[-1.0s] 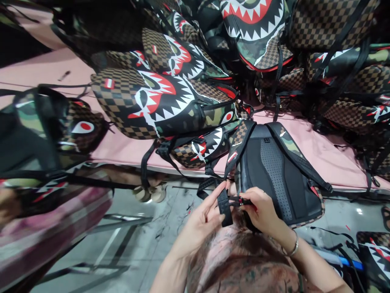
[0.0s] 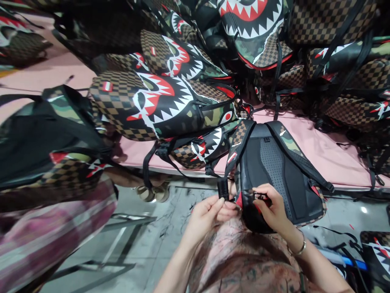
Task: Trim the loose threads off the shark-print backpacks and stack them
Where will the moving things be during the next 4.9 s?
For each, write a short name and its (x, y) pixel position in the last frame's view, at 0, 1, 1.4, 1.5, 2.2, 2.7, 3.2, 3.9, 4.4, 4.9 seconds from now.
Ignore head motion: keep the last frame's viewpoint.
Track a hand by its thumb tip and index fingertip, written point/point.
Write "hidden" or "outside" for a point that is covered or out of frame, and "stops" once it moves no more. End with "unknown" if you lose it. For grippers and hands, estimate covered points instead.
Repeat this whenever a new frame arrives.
small black thread snips: (256, 195) (243, 201) (244, 200) (243, 200) (247, 188) (253, 190) (267, 178) (252, 198) (254, 198) (255, 196)
left hand: (228, 201)/(232, 200) (241, 210)/(243, 220) (243, 210)/(245, 219) (242, 210)/(244, 217) (239, 216)/(243, 212) (237, 208)/(236, 200) (238, 211)/(239, 203) (239, 208)/(240, 199) (242, 209)/(243, 201) unknown
right hand: (255, 201)/(252, 195) (252, 202)/(246, 201) (251, 201)/(246, 202) (251, 201)/(247, 202) (239, 191)/(243, 201) (245, 192)/(244, 187) (259, 178)/(258, 181) (256, 201)/(251, 197) (254, 200)/(251, 198) (250, 196)/(249, 193)

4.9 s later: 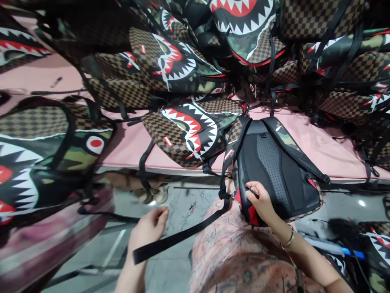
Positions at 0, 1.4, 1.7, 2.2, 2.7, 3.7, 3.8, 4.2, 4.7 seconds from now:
shark-print backpack with black padded back: (271, 171) (270, 180) (271, 181) (272, 182) (273, 182) stops
small black thread snips: (252, 191) (234, 201) (232, 204) (237, 204) (242, 206) (241, 212) (241, 212) (240, 211) (248, 202)
right hand: (246, 191)/(246, 189) (226, 203)/(228, 207) (225, 206)/(227, 207) (228, 208)/(230, 205) (231, 209)/(230, 209) (241, 216)/(239, 218) (241, 215)/(240, 218) (243, 214)/(241, 217) (242, 207)/(239, 206)

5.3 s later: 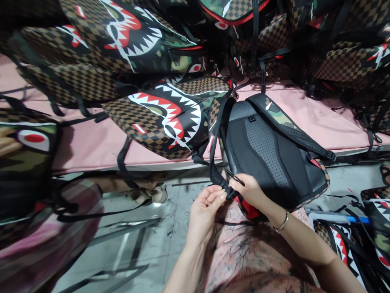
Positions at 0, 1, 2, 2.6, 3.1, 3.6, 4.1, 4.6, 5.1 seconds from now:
small black thread snips: (235, 178) (240, 184) (233, 188) (234, 192) (242, 178) (237, 191) (244, 188) (233, 191) (242, 183)
left hand: (227, 195)/(220, 190) (222, 193)/(219, 190) (218, 193)/(216, 194) (224, 192)/(223, 187) (222, 188)/(220, 188) (222, 190)/(219, 188) (221, 187)/(218, 189) (220, 186)/(215, 192) (214, 188)/(215, 189)
right hand: (231, 181)/(231, 189) (236, 191)/(235, 188) (224, 201)/(230, 197) (230, 192)/(225, 192) (234, 181)/(236, 191) (232, 193)/(227, 189) (233, 189)/(235, 196) (239, 192)/(237, 187) (238, 188)/(237, 185)

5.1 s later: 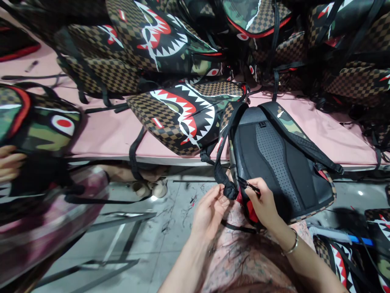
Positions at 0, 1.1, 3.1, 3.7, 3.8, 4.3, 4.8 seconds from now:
shark-print backpack with black padded back: (282, 163) (280, 163) (258, 165) (250, 168) stops
small black thread snips: (249, 186) (250, 176) (293, 190) (284, 181) (283, 171) (287, 163) (286, 197)
left hand: (222, 187)/(223, 189) (233, 198)/(226, 184) unknown
right hand: (245, 190)/(243, 187) (239, 180)/(245, 188) (278, 200)/(280, 190) (283, 186)/(278, 179) (288, 176)/(284, 172) (292, 168)/(287, 168) (275, 202)/(271, 197)

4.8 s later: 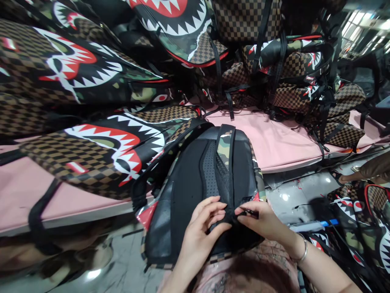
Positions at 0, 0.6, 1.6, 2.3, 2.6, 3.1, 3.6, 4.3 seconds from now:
shark-print backpack with black padded back: (209, 194) (202, 198) (198, 201) (198, 200) (201, 198) (198, 201) stops
small black thread snips: (249, 212) (248, 200) (240, 199) (254, 210) (236, 223) (245, 191) (237, 193) (233, 195)
left hand: (227, 221)/(225, 208) (223, 209)/(226, 207) (220, 202)/(223, 209) (202, 190)/(216, 204) (228, 189)/(221, 202) (220, 190)/(219, 193) (222, 191)/(219, 197) (222, 192)/(220, 200)
right hand: (238, 220)/(234, 217) (230, 217)/(232, 207) (246, 198)/(247, 199) (243, 218)/(244, 207) (236, 212)/(239, 222) (251, 192)/(247, 187) (243, 194)/(241, 191) (239, 196)/(237, 192)

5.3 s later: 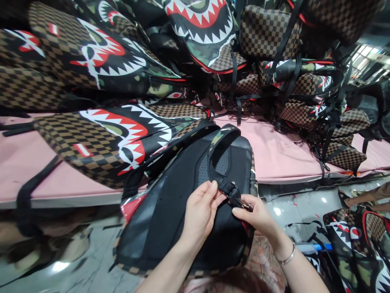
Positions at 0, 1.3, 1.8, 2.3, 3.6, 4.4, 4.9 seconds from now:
small black thread snips: (243, 204) (249, 214) (257, 216) (249, 214) (250, 195) (241, 207) (240, 205)
left hand: (223, 182)/(218, 190) (226, 193)/(228, 212) (239, 216)/(235, 215) (240, 217)/(233, 222) (227, 198)/(229, 206) (233, 201)/(221, 209) (232, 200)/(221, 209)
right hand: (234, 211)/(235, 207) (235, 218)/(238, 216) (258, 220)/(252, 213) (253, 217)/(249, 213) (249, 200)/(247, 193) (249, 211)/(243, 208) (249, 208)/(243, 206)

